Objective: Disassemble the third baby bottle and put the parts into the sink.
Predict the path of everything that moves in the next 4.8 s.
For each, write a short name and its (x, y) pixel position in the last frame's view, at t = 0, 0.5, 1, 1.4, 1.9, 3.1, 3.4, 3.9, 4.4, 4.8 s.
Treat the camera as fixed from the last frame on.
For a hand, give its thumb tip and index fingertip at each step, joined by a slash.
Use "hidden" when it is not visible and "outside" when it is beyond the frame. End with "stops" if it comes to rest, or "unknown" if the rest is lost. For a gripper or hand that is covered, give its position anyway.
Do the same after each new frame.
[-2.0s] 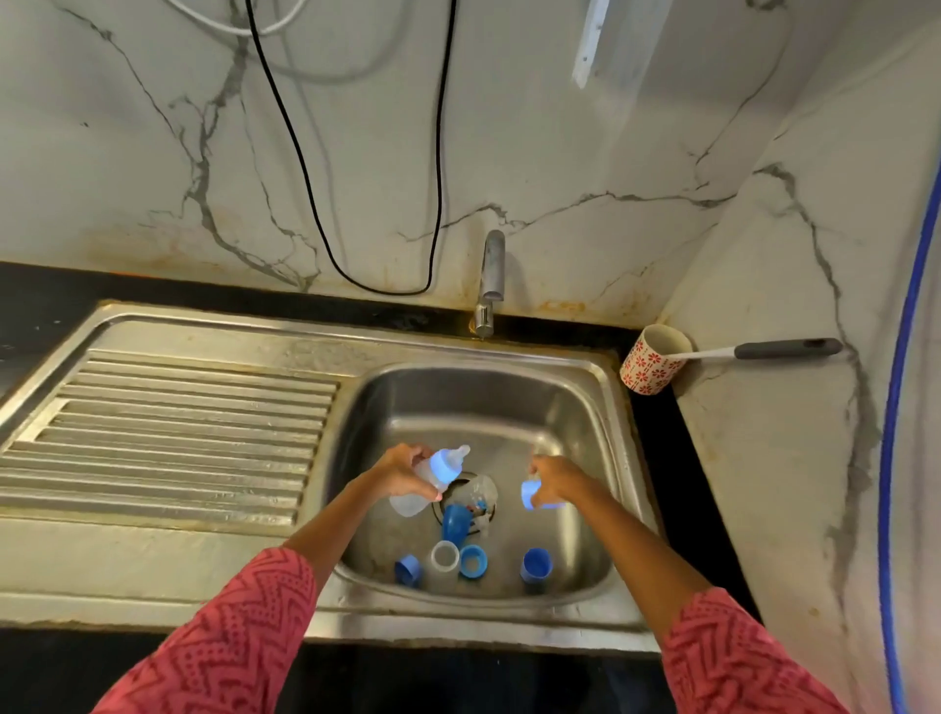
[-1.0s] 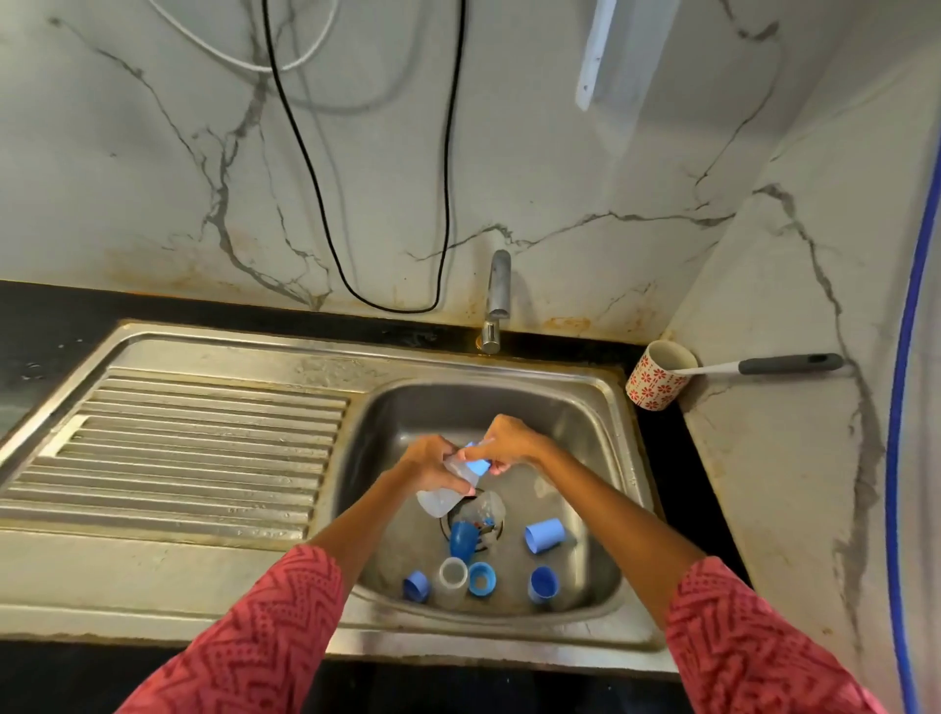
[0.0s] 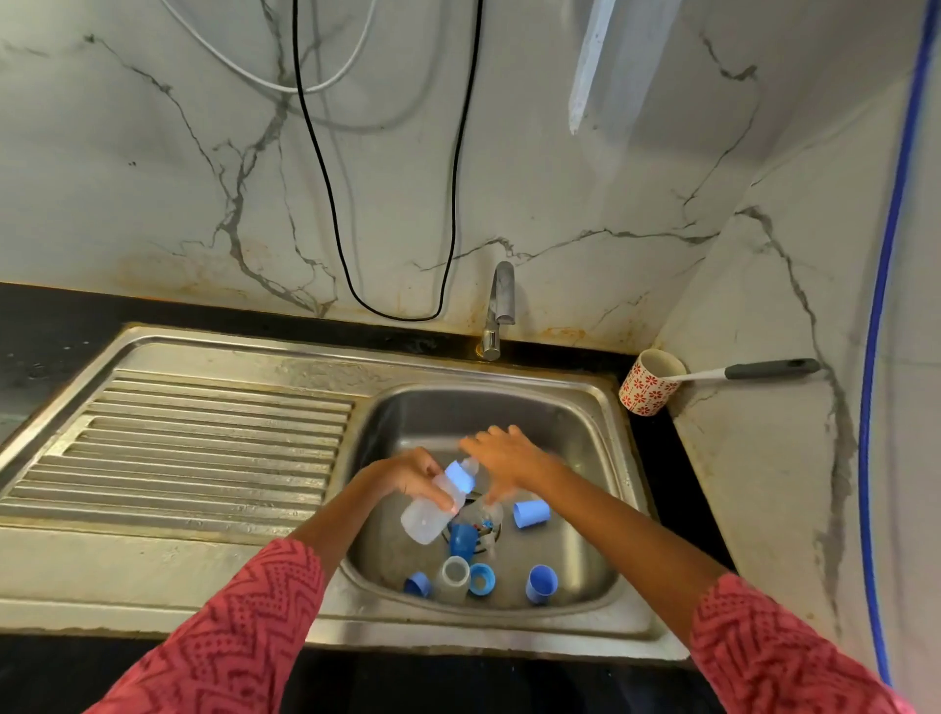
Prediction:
plain translucent baby bottle body: (431, 511) (455, 506) (434, 519) (418, 564) stops
light blue screw collar ring: (460, 477) (477, 467) (501, 466) (503, 466) (492, 455) (490, 451) (491, 450) (494, 464) (494, 472) (471, 456)
clear silicone nipple: (470, 465) (486, 466) (503, 468) (504, 469) (493, 456) (488, 451) (491, 450) (494, 464) (494, 472) (486, 469)
left hand: (456, 511)/(446, 490) (473, 502)/(470, 487) (434, 532)/(438, 504) (433, 566)/(420, 531) (480, 459)/(483, 457) (485, 449)/(491, 453) (482, 443)/(486, 452) (485, 456)/(491, 462) (484, 471)/(486, 474) (481, 469)/(479, 464)
right hand: (477, 495)/(469, 461) (484, 474)/(462, 460) (510, 497)/(495, 462) (509, 498)/(495, 461) (490, 473)/(482, 452) (492, 439)/(488, 443) (489, 442)/(488, 441) (493, 455)/(497, 444) (490, 462)/(486, 460) (480, 457)/(484, 461)

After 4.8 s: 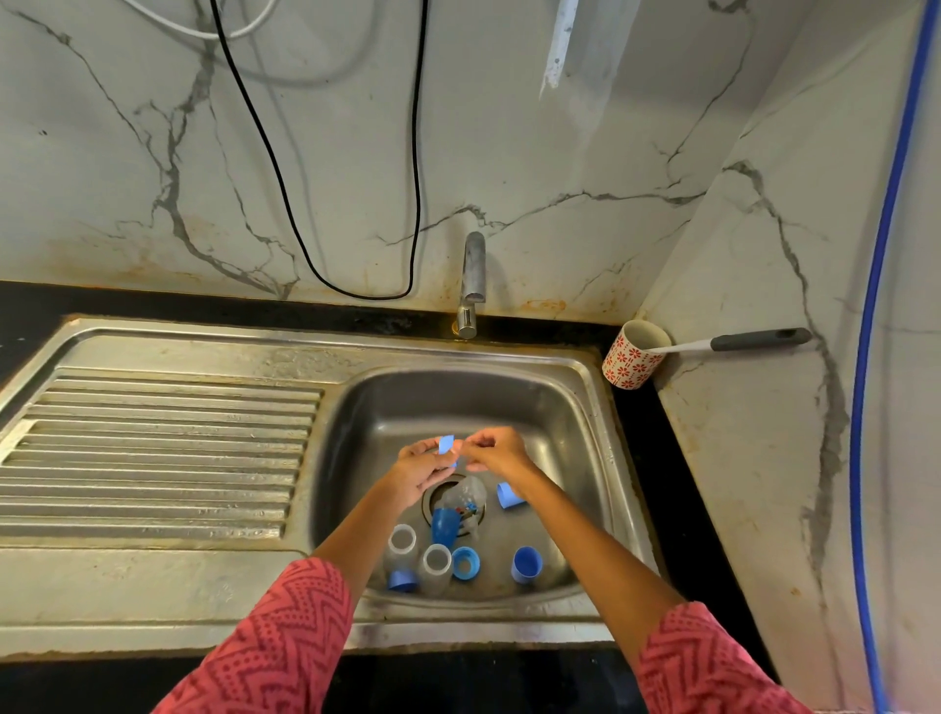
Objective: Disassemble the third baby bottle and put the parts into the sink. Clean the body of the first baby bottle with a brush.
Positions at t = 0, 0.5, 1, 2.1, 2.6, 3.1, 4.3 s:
light blue screw collar ring: (445, 445) (439, 483) (495, 575) (492, 563) stops
clear silicone nipple: (462, 458) (506, 477) (558, 545) (523, 467) stops
clear baby bottle body with cartoon print: (465, 499) (465, 499) (465, 499) (465, 499) (465, 499) (465, 499) (454, 396)
left hand: (459, 456)/(457, 450) (449, 499)/(439, 483) (500, 549)/(491, 526) (458, 319)/(456, 322) (468, 364)/(473, 376) (455, 342)/(468, 350) (463, 372)/(468, 398)
right hand: (456, 444)/(462, 447) (513, 467)/(509, 468) (545, 526)/(543, 527) (467, 378)/(460, 385) (462, 379)/(452, 378) (461, 358)/(450, 362) (447, 403)/(468, 403)

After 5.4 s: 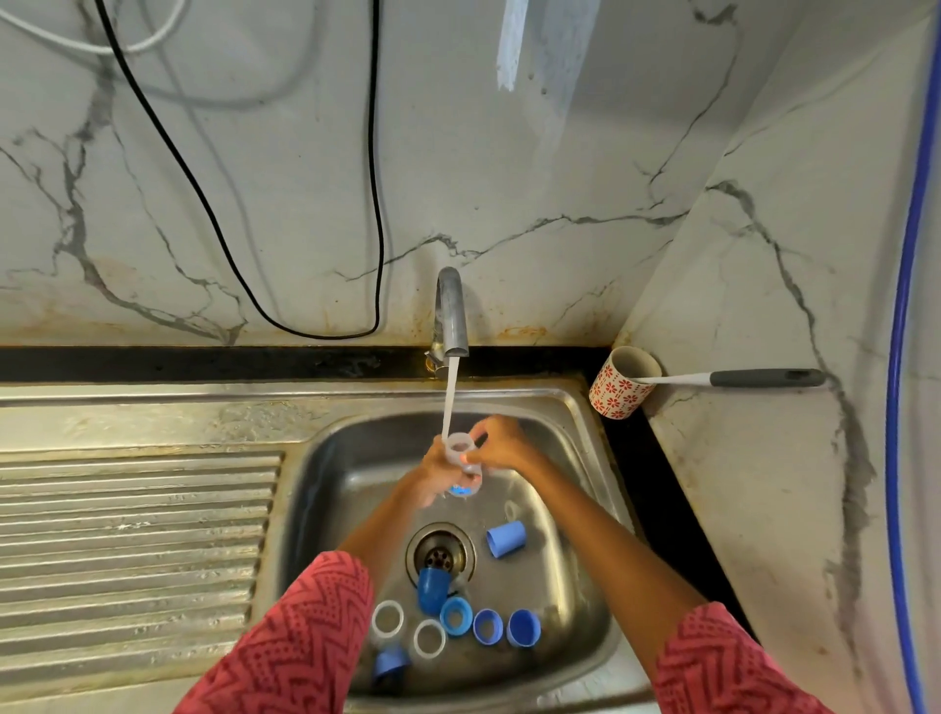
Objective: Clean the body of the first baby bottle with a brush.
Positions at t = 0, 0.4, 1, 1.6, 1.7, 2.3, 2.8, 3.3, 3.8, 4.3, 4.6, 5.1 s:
clear baby bottle body with cartoon print: (462, 465) (441, 444) (447, 446) (434, 482) (446, 488) (411, 451) (432, 390) (411, 374) (393, 389) (427, 465) (377, 430) (289, 422)
white bottle brush with grey handle: (716, 378) (716, 378) (716, 378) (716, 378) (716, 378) (713, 331) (580, 440) (517, 445) (501, 437) (552, 430) (516, 441) (418, 427)
left hand: (468, 481)/(470, 464) (463, 432)/(454, 445) (475, 439)/(452, 449) (460, 486)/(434, 480) (469, 493)/(445, 482) (431, 463)/(407, 442) (414, 391)/(443, 359) (411, 370)/(436, 348) (396, 401)/(412, 370) (440, 445)/(439, 452) (383, 409)/(380, 412) (300, 398)/(304, 404)
right hand: (463, 464)/(468, 452) (462, 411)/(454, 418) (431, 357)/(441, 363) (518, 391)/(512, 397) (603, 380)/(602, 374) (685, 333)/(693, 335) (579, 441)/(591, 453) (524, 450)/(530, 455) (492, 434)/(505, 423) (539, 436)/(559, 447) (492, 444)/(512, 459) (397, 416)/(425, 444)

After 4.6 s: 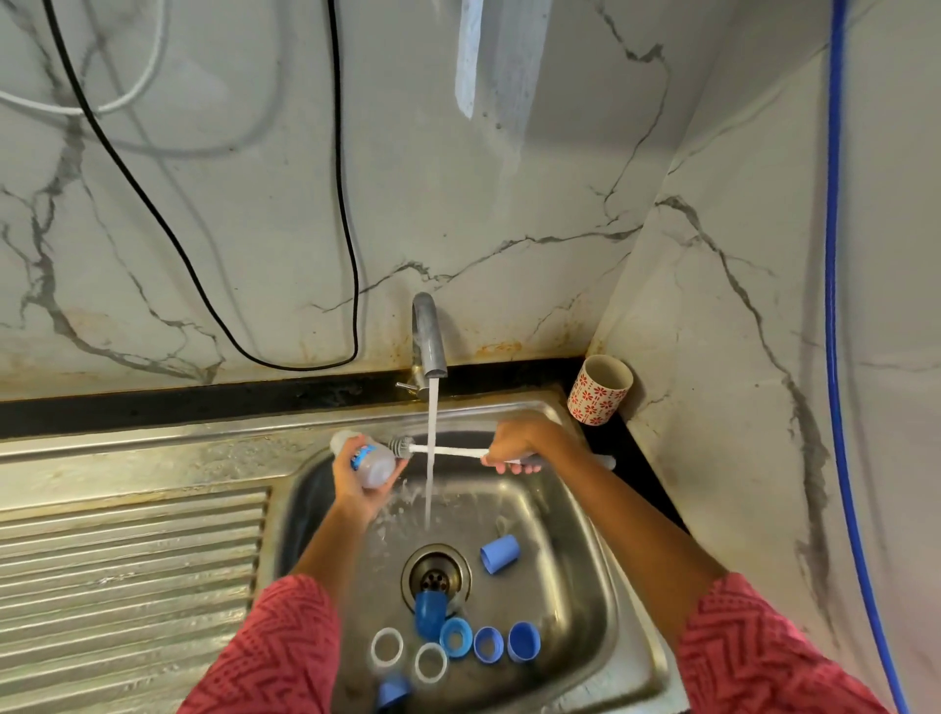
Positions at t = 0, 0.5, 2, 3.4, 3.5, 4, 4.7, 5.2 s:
clear baby bottle body with cartoon print: (363, 456) (273, 457) (398, 365) (371, 517) (388, 522) (383, 488) (365, 436) (372, 472)
white bottle brush with grey handle: (500, 455) (404, 450) (655, 373) (521, 489) (509, 492) (501, 515) (480, 497) (495, 499)
left hand: (367, 435)/(365, 439) (284, 432)/(288, 437) (411, 349)/(414, 357) (386, 550)/(382, 502) (389, 551)/(398, 499) (392, 497)/(380, 465) (355, 413)/(360, 408) (352, 437)/(346, 456)
right hand: (477, 460)/(498, 473) (382, 441)/(412, 466) (640, 380)/(647, 374) (490, 502)/(526, 495) (497, 515)/(525, 506) (462, 501)/(497, 529) (459, 475)/(479, 515) (454, 494)/(484, 491)

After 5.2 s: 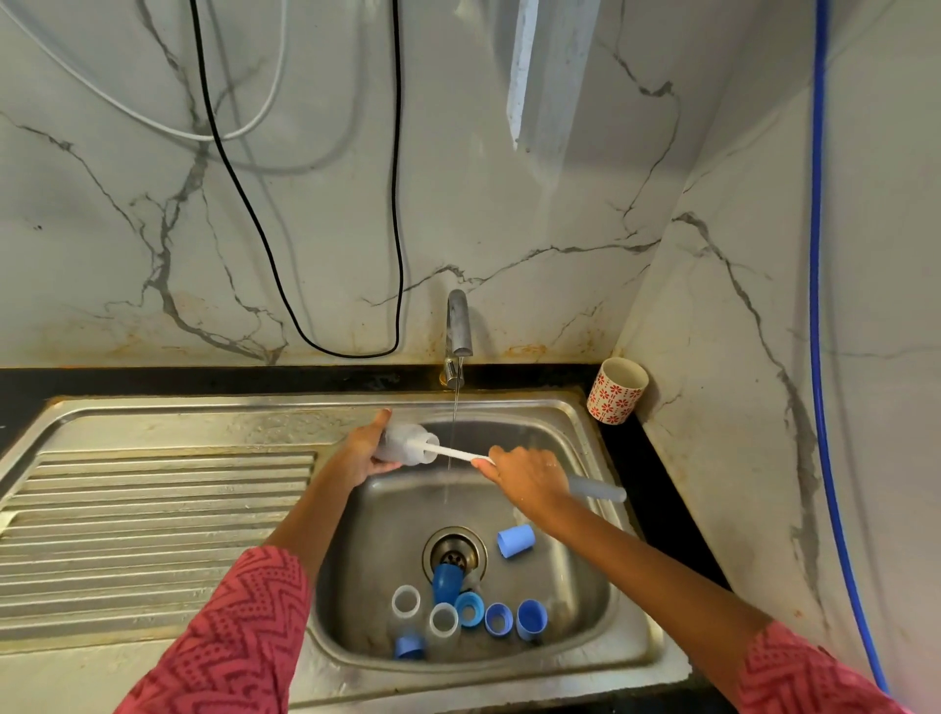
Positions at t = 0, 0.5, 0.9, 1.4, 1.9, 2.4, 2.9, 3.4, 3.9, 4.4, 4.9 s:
clear baby bottle body with cartoon print: (404, 443) (391, 427) (398, 417) (388, 413) (405, 405) (414, 385) (408, 391) (395, 399) (392, 405) (396, 406) (383, 414)
white bottle brush with grey handle: (509, 467) (497, 466) (496, 465) (482, 469) (491, 486) (522, 465) (533, 465) (525, 463) (510, 463) (532, 459) (513, 482)
left hand: (389, 409)/(383, 429) (377, 399)/(382, 407) (384, 383)/(385, 396) (376, 376)/(391, 400) (403, 380)/(407, 387) (406, 360)/(411, 366) (394, 365)/(398, 375) (388, 369)/(385, 378) (387, 380)/(381, 392) (391, 377)/(369, 398) (383, 397)/(369, 417)
right hand: (473, 459)/(501, 463) (468, 453)/(501, 476) (468, 449)/(496, 477) (455, 453)/(475, 474) (468, 462)/(486, 501) (500, 446)/(518, 479) (510, 450)/(533, 482) (501, 461)/(527, 471) (487, 446)/(515, 478) (505, 444)/(537, 471) (490, 470)/(501, 491)

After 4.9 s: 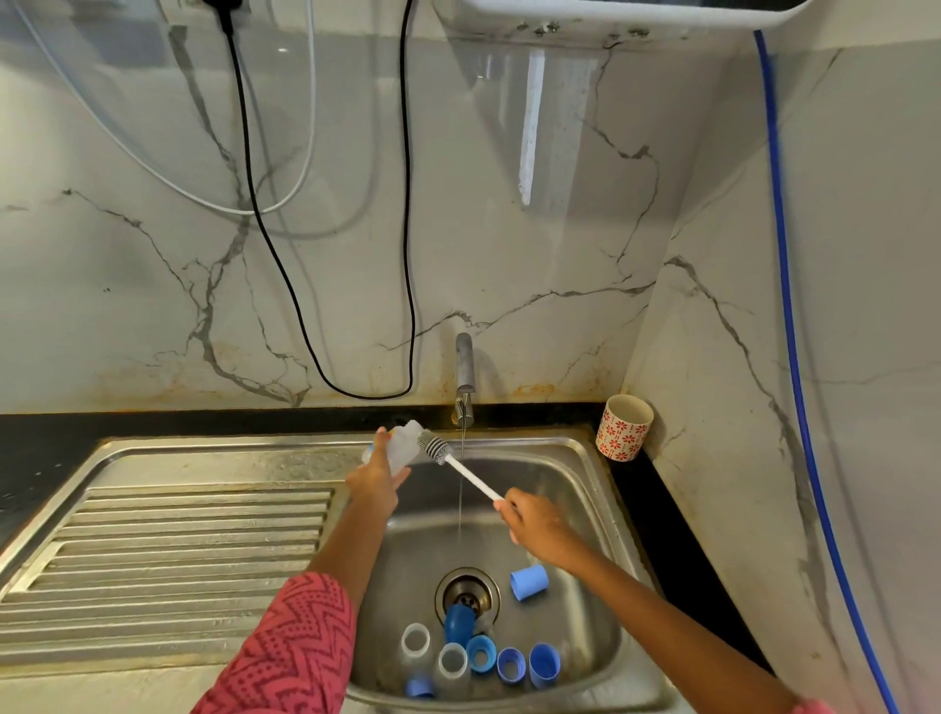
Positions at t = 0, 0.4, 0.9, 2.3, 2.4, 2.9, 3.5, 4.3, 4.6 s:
clear baby bottle body with cartoon print: (394, 449) (409, 460) (396, 457) (377, 465) (381, 468) (399, 453) (410, 463) (399, 471) (415, 459)
white bottle brush with grey handle: (516, 514) (497, 505) (488, 495) (493, 524) (486, 510) (483, 507) (483, 502) (480, 512) (483, 518)
left hand: (394, 432)/(382, 453) (429, 469)/(411, 468) (417, 483)/(389, 471) (379, 491)/(354, 467) (384, 489)/(360, 463) (405, 484)/(389, 457) (432, 477)/(405, 476) (396, 448)/(379, 458) (395, 461)/(401, 465)
right hand: (494, 502)/(505, 523) (480, 489)/(489, 519) (468, 481)/(479, 498) (473, 501)/(490, 520) (470, 494)/(486, 512) (467, 492)/(481, 526) (471, 486)/(479, 523) (467, 499)/(482, 534) (469, 503)/(478, 541)

